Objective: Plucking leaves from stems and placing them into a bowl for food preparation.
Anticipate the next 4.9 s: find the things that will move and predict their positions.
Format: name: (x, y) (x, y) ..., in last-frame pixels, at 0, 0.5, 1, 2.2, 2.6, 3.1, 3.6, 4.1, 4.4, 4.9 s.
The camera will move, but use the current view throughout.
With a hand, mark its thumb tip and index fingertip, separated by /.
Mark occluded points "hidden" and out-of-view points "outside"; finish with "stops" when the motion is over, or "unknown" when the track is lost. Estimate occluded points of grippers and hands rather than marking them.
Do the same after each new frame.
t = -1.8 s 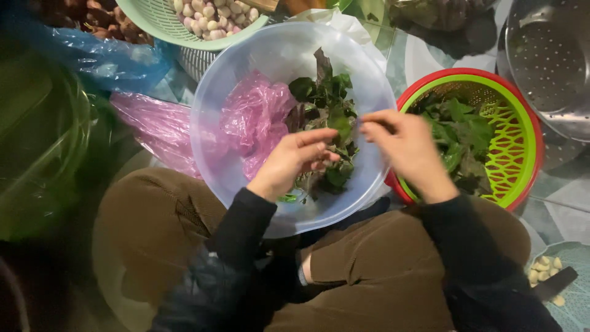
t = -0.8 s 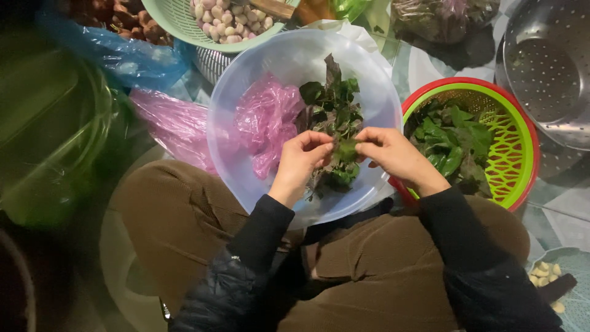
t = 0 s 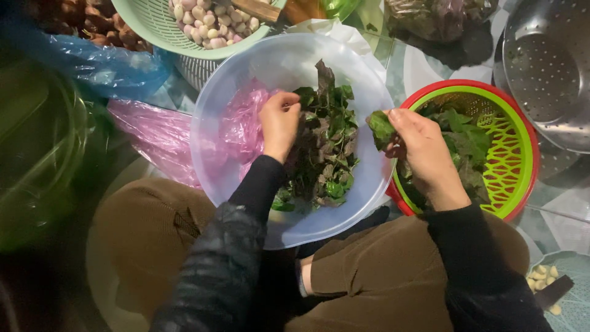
small bunch of plucked leaves: (382, 130) (381, 133) hidden (369, 135) (367, 135) (338, 123) (368, 121) (369, 136) (358, 136) (353, 137)
left hand: (299, 107)/(299, 97) (307, 108)/(303, 107) (318, 161)/(321, 156) (302, 131)/(301, 129) (296, 118)/(289, 117) (325, 146)/(316, 143) (281, 111)/(279, 86) (300, 114)/(299, 107) (320, 140)/(325, 141) (312, 137)/(319, 133)
right hand: (393, 113)/(381, 114) (361, 138)/(368, 129) (328, 162)/(325, 160) (354, 124)/(356, 132) (350, 125)/(355, 132) (338, 139)/(326, 120) (356, 124)/(349, 119) (356, 124)/(349, 126) (339, 134)/(339, 136) (333, 136)/(335, 138)

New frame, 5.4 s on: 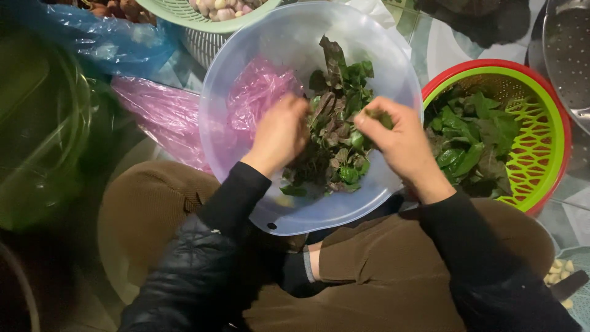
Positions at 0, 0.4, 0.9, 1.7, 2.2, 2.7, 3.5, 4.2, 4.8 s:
small bunch of plucked leaves: (376, 122) (386, 120) (377, 115) (378, 120) (387, 119) (363, 139) (380, 122) (364, 138) (390, 120)
leafy herb sprig: hidden (319, 125) (334, 136) (333, 140) (323, 130) (323, 124) (321, 111) (317, 105) hidden
left hand: (301, 129)/(306, 118) (308, 138)/(303, 137) (329, 143)/(322, 141) (328, 133)/(332, 130) (323, 125)/(330, 120) (321, 120)/(327, 110) (308, 107)/(318, 100) (311, 107)/(325, 103) (326, 106)/(311, 74)
right hand: (355, 120)/(356, 125) (372, 106)/(370, 113) (353, 117)/(354, 103) (354, 125)/(356, 113) (379, 119)/(364, 118) (339, 138)/(338, 135) (372, 127)/(361, 123) (340, 138)/(336, 131) (373, 120)/(364, 114)

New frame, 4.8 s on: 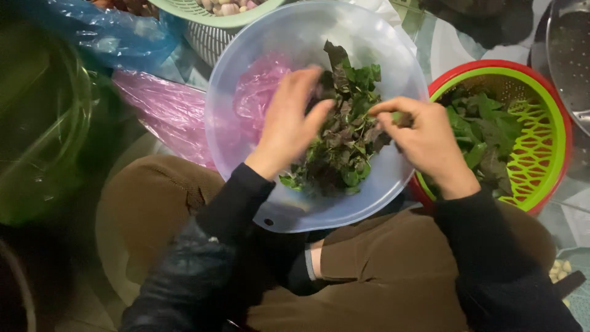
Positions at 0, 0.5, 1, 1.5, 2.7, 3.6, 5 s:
pile of green and purple leafy stems: (343, 129) (343, 129) (343, 129) (344, 115) (345, 134) (343, 133) (352, 129)
small bunch of plucked leaves: (396, 120) (401, 137) hidden hidden hidden hidden hidden
bunch of plucked green and purple leaves: hidden hidden hidden hidden hidden (387, 115) (385, 133)
left hand: (332, 105)/(318, 72) (362, 119)/(356, 122) (283, 176)/(290, 171) (339, 176)/(344, 146) (317, 130)/(340, 119) (320, 131)/(353, 133) (362, 146)/(360, 140)
right hand: (380, 119)/(370, 113) (395, 114)/(386, 118) (496, 128)/(518, 107) (477, 123)/(480, 109) (360, 144)/(361, 127) (393, 116)/(391, 119) (382, 126)/(379, 118)

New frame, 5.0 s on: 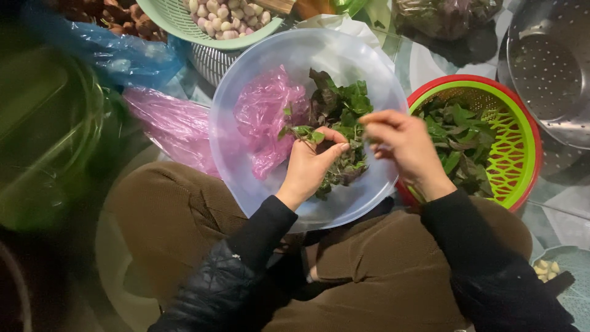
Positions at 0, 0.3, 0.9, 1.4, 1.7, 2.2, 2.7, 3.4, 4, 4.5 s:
bunch of plucked green and purple leaves: (369, 135) (365, 135) (384, 130) (384, 134) (402, 130) (374, 151) (404, 138) (394, 137) (384, 121) (380, 133)
left hand: (349, 146)/(347, 140) (345, 154)/(342, 149) (317, 166)/(317, 168) (342, 159)/(344, 161) (351, 177)/(350, 172) (352, 163)/(352, 166) (293, 116)/(285, 85) (351, 126)/(353, 126) (326, 155)/(322, 144) (347, 139)/(347, 135)
right hand: (365, 128)/(363, 122) (363, 128)/(362, 127) (383, 109)/(383, 119) (377, 122)/(375, 114) (375, 130)/(383, 123) (359, 150)/(363, 149) (392, 116)/(391, 106) (372, 130)/(375, 118) (384, 113)/(387, 117) (357, 140)/(364, 136)

